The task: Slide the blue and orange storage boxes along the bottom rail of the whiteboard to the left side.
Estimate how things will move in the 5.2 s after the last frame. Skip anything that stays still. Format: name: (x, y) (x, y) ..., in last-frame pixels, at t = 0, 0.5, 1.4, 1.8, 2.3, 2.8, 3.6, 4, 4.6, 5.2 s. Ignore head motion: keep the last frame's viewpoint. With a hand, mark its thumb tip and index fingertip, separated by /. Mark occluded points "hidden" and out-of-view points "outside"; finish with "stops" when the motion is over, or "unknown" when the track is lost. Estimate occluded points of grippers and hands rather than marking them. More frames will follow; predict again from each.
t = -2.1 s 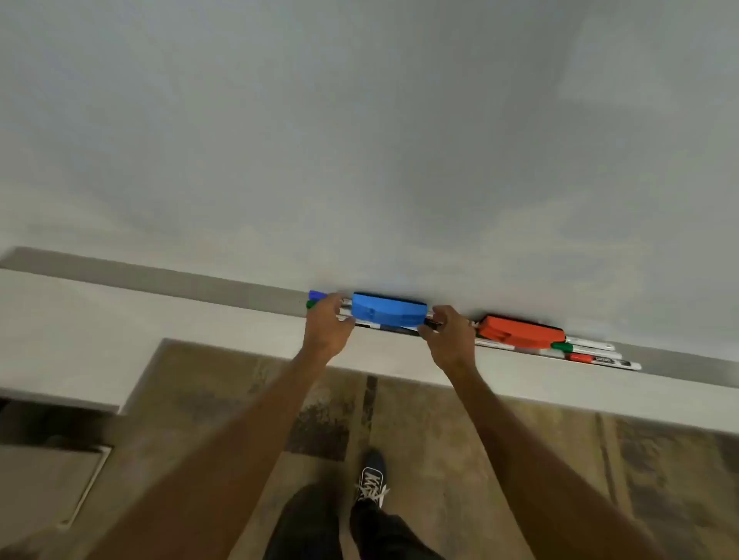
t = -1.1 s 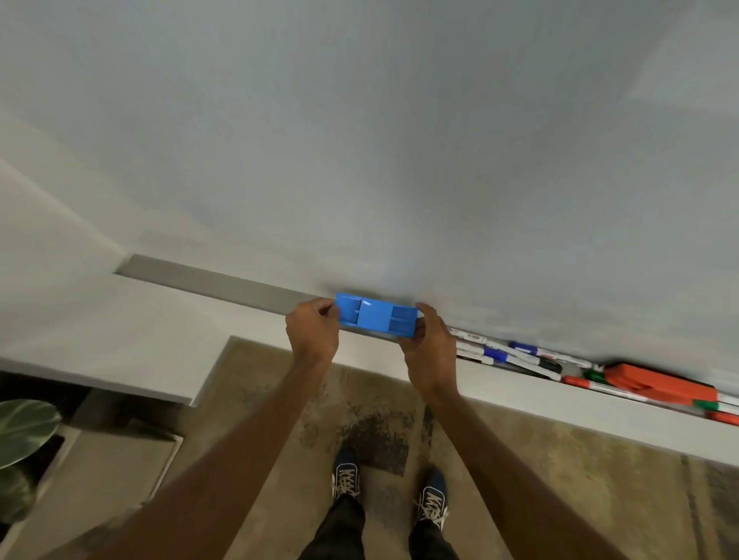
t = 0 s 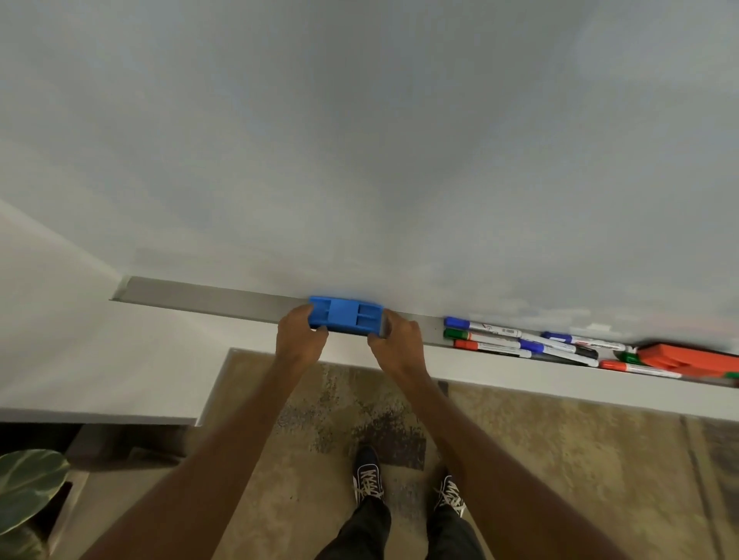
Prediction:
orange storage box: (689, 360) (689, 360) (689, 360) (694, 363) (667, 356) (565, 340) (428, 325) (417, 327) (418, 327) (410, 325)
left hand: (324, 328)/(310, 307) (400, 343)/(386, 314) (663, 368)/(642, 339) (674, 370)/(666, 343) (659, 341)/(640, 331) (548, 329)/(537, 324) (405, 340)/(403, 318) (402, 347)/(405, 314) (393, 352)/(402, 321) (388, 350)/(393, 320)
right hand: (368, 336)/(378, 318) (441, 339)/(451, 317) (728, 368)/(738, 358) outside (707, 388)/(726, 347) (599, 371)/(606, 333) (470, 352)/(458, 320) (455, 355)/(444, 317) (440, 345)/(446, 316) (466, 351)/(471, 334)

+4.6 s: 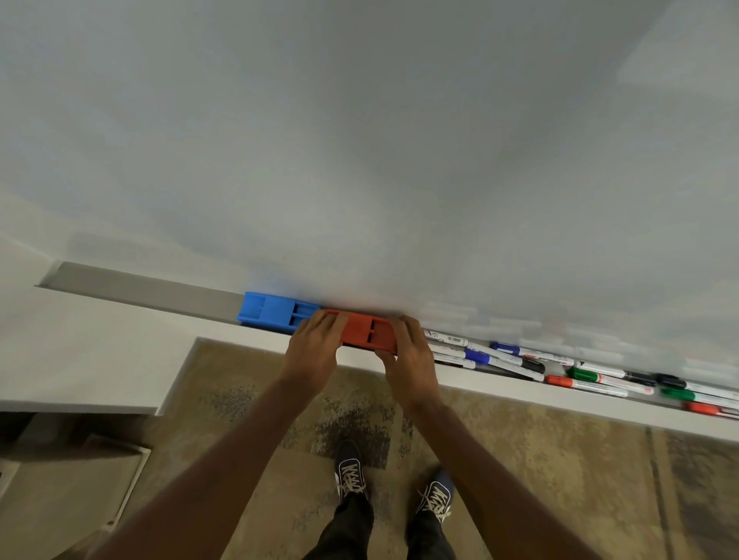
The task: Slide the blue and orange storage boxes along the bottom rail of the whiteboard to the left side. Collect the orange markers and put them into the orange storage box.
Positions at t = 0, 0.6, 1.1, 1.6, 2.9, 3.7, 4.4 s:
orange-capped marker: (449, 360) (449, 360) (449, 360) (436, 357) (512, 404) (629, 423) (677, 444)
orange-capped marker: (585, 386) (585, 386) (585, 386) (585, 386) (556, 379) (592, 412) (630, 425)
orange-capped marker: (718, 412) (718, 412) (718, 412) (718, 412) (718, 412) (718, 412) (700, 408)
left hand: (329, 356)/(341, 324) (326, 353)/(333, 322) (353, 353)/(345, 325) (409, 373)/(401, 355) (504, 395)/(510, 399) (621, 409)/(632, 407) (676, 431)/(667, 424)
right hand: (378, 351)/(386, 321) (406, 359)/(412, 341) (415, 366)/(420, 344) (462, 377)/(463, 358) (569, 394)/(559, 376) (627, 391)/(621, 383) outside/(727, 410)

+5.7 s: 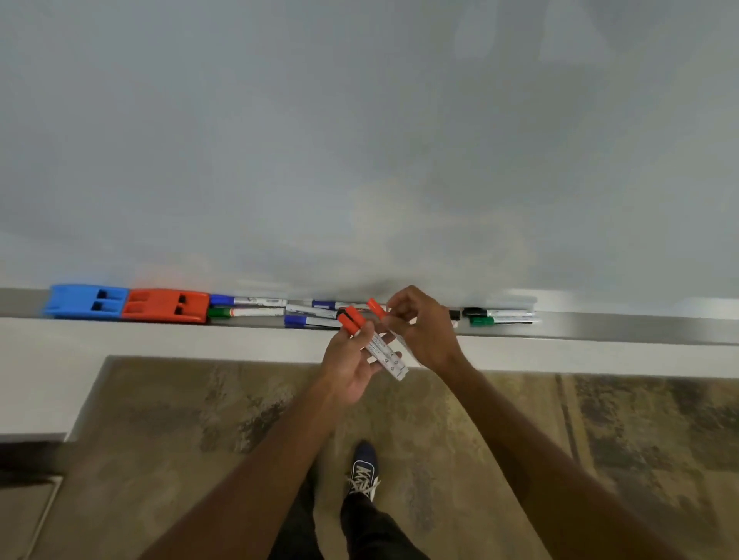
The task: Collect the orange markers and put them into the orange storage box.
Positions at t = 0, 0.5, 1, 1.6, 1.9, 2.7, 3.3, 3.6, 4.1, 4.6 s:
orange-capped marker: (369, 348) (280, 349) (185, 361) (179, 355) (180, 351) (227, 354) (237, 348) (239, 338) (239, 327) (244, 320)
orange-capped marker: (376, 339) (287, 341) (192, 352) (185, 345) (186, 342) (233, 346) (241, 341) (244, 330) (244, 321) (244, 311)
orange-capped marker: (388, 323) (293, 334) (203, 346) (196, 339) (195, 335) (243, 340) (250, 333) (252, 320) (253, 314) (246, 302)
green-capped marker: (245, 312) (245, 312) (245, 312) (236, 320) (241, 312) (349, 316) (341, 317) (349, 319) stops
blue-capped marker: (248, 301) (248, 301) (234, 301) (232, 305) (231, 308) (356, 308) (355, 310) stops
left hand: (373, 327)/(378, 323) (280, 330)/(286, 326) (177, 340)/(188, 331) (170, 333)/(187, 327) (171, 329)/(187, 321) (223, 336)/(236, 331) (235, 330)/(246, 326) (233, 313)/(241, 312) (234, 311)/(245, 309) (236, 326)/(217, 294)
right hand: (385, 319)/(392, 311) (294, 319)/(286, 316) (241, 331)/(242, 301) (246, 328)/(240, 307) (265, 324)/(252, 309) (367, 332)/(363, 315) (344, 320)/(357, 307) (276, 330)/(281, 321) (265, 325)/(267, 314) (258, 311)/(262, 303)

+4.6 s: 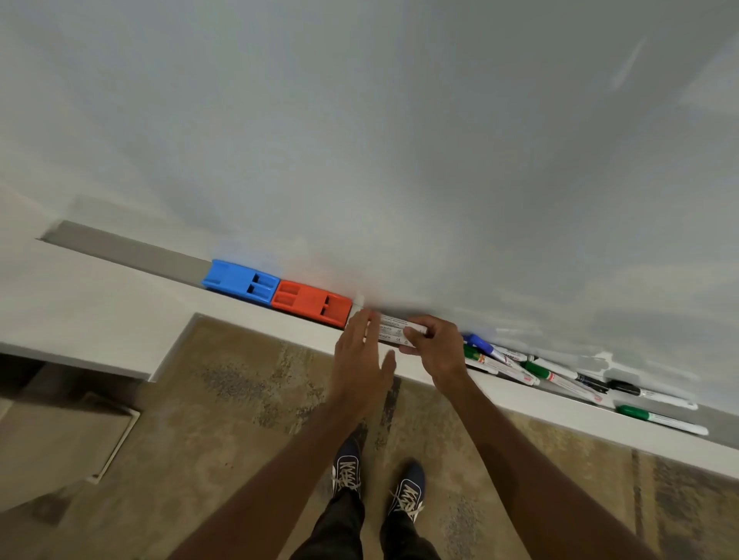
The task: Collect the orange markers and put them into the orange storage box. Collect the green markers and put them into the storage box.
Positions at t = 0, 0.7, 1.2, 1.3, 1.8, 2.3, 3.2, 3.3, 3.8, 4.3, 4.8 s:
green-capped marker: (498, 366) (498, 366) (498, 366) (498, 366) (490, 362) (489, 361) (525, 397) (533, 400) (572, 397) (597, 414) (600, 425)
green-capped marker: (561, 382) (561, 382) (561, 382) (561, 382) (561, 382) (561, 382) (538, 373) (540, 373) (556, 387) (570, 399) (572, 407)
green-capped marker: (661, 420) (661, 420) (661, 420) (661, 420) (661, 420) (661, 420) (661, 420) (661, 420) (661, 420) (645, 416) (631, 402)
left hand: (390, 348)/(374, 309) (391, 372)/(382, 319) (393, 368)/(384, 317) (395, 366)/(387, 318) (415, 381)/(419, 342) (479, 378)/(464, 365) (528, 387)/(531, 388) (535, 388)/(540, 390) (590, 394)/(592, 393) (608, 407)/(602, 404) (610, 420)/(602, 408)
right hand: (406, 334)/(408, 325) (407, 303)/(407, 318) (414, 325)/(411, 331) (419, 334)/(419, 331) (513, 390)/(515, 372) (517, 388)/(512, 374) (592, 404)/(577, 389) (591, 403)/(583, 391) (602, 410)/(596, 396) (685, 431)/(667, 407) (678, 424)/(661, 407)

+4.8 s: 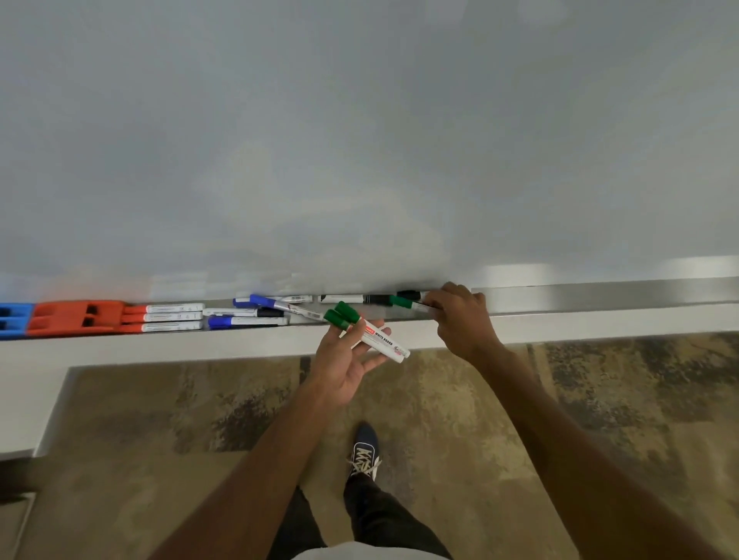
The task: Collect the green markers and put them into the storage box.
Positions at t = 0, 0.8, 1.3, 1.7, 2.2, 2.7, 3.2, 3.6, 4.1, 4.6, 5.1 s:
green-capped marker: (364, 337) (274, 352) (226, 359) (219, 359) (236, 355) (185, 360) (165, 357) (161, 358) (193, 355) (199, 354) (205, 352)
green-capped marker: (372, 329) (295, 343) (256, 350) (252, 349) (265, 346) (221, 350) (207, 348) (204, 349) (231, 346) (237, 345) (240, 342)
green-capped marker: (418, 306) (295, 333) (259, 342) (254, 342) (269, 339) (223, 341) (206, 338) (204, 338) (232, 337) (238, 336) (242, 333)
blue-capped marker: (288, 308) (288, 308) (282, 306) (310, 306) (363, 312) (355, 307) stops
blue-capped marker: (247, 322) (247, 322) (247, 322) (247, 322) (247, 322) (247, 322) (236, 324) (252, 320) (337, 317) stops
left hand: (367, 329)/(367, 321) (280, 331)/(285, 328) (235, 339)/(244, 337) (232, 340)/(240, 337) (246, 337)/(255, 333) (198, 339)/(208, 333) (176, 335)/(190, 325) (180, 334)/(186, 328) (205, 333)/(218, 327) (216, 332)/(222, 328) (216, 329)/(228, 322)
right hand: (440, 311)/(426, 302) (303, 333)/(290, 327) (315, 325)/(308, 314) (359, 323)/(343, 312) (414, 331)/(398, 314) (271, 336)/(268, 316) (270, 345)/(257, 317) (293, 340)/(270, 317) (359, 326)/(359, 314) (373, 312)/(372, 307) (354, 302)/(355, 298)

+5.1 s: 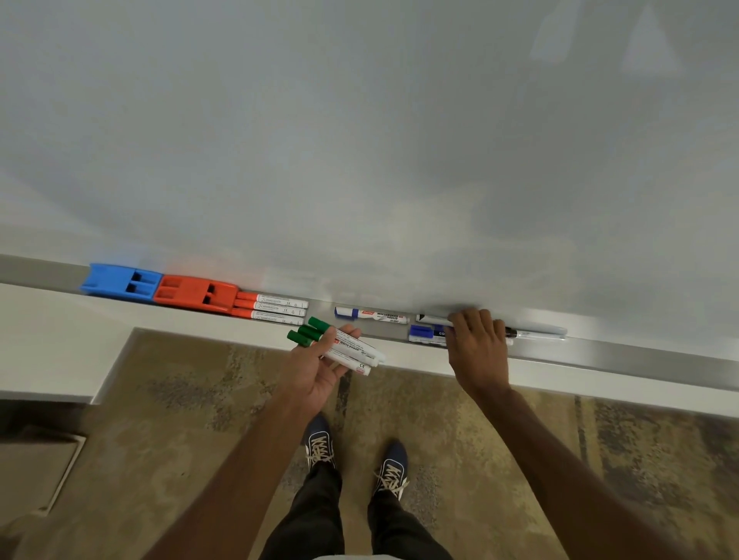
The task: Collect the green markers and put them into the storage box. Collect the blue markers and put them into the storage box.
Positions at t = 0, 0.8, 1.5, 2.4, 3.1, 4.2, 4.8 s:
green-capped marker: (329, 353) (330, 344) (400, 349) (371, 345) (351, 325) (338, 324) (338, 325)
green-capped marker: (337, 345) (338, 338) (409, 343) (376, 336) (355, 317) (339, 315) (341, 316)
green-capped marker: (346, 338) (347, 330) (417, 335) (378, 325) (358, 308) (342, 306) (342, 307)
marker with blue and white cap: (372, 315) (411, 313) (529, 354) stops
left hand: (337, 333)/(342, 327) (339, 326)/(344, 323) (415, 330)/(408, 328) (378, 323)/(379, 320) (313, 331)/(297, 315) (354, 354)/(337, 308) (364, 339)/(357, 311)
right hand: (457, 330)/(458, 326) (447, 333)/(439, 326) (579, 382)/(562, 363) (416, 335)/(415, 323) (381, 320)/(383, 311) (361, 295)/(365, 310) (428, 334)/(427, 319)

